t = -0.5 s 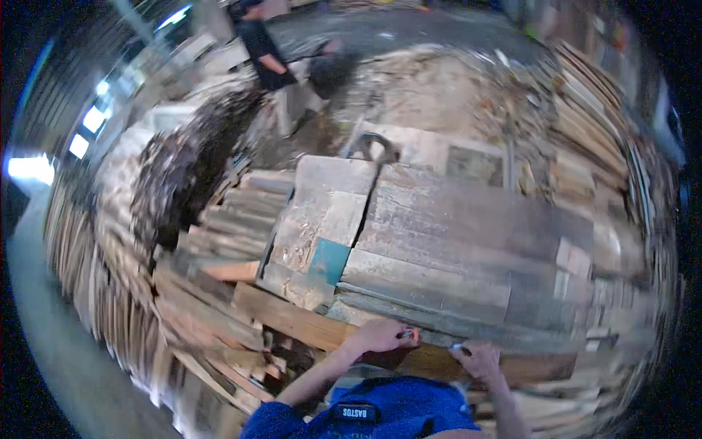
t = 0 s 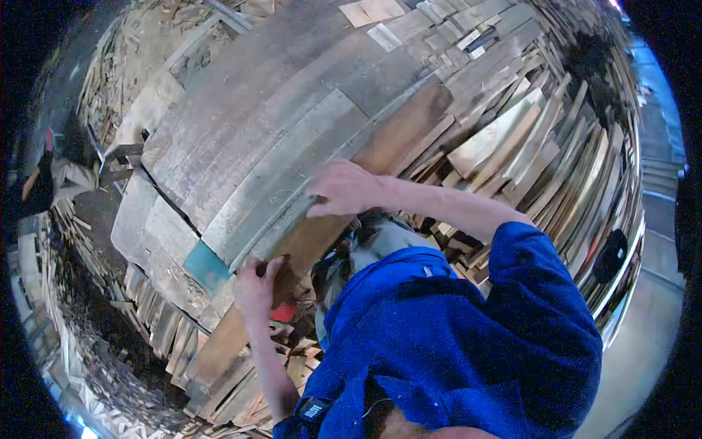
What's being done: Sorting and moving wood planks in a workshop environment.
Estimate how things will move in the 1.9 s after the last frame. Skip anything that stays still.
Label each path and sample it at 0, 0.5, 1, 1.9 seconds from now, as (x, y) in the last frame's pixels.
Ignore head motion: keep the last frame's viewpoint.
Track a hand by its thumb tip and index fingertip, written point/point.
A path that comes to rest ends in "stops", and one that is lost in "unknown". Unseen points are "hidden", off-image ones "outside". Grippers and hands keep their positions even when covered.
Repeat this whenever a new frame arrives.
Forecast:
long brown wooden plank: (313, 234) (300, 170) (321, 132) (322, 120)
left hand: (276, 261)/(259, 268) (261, 198)/(243, 210) (311, 124)/(289, 139) (340, 123)/(326, 125)
right hand: (313, 213)/(318, 195) (323, 137)/(320, 110) (352, 134)/(324, 97) (360, 93)/(348, 69)

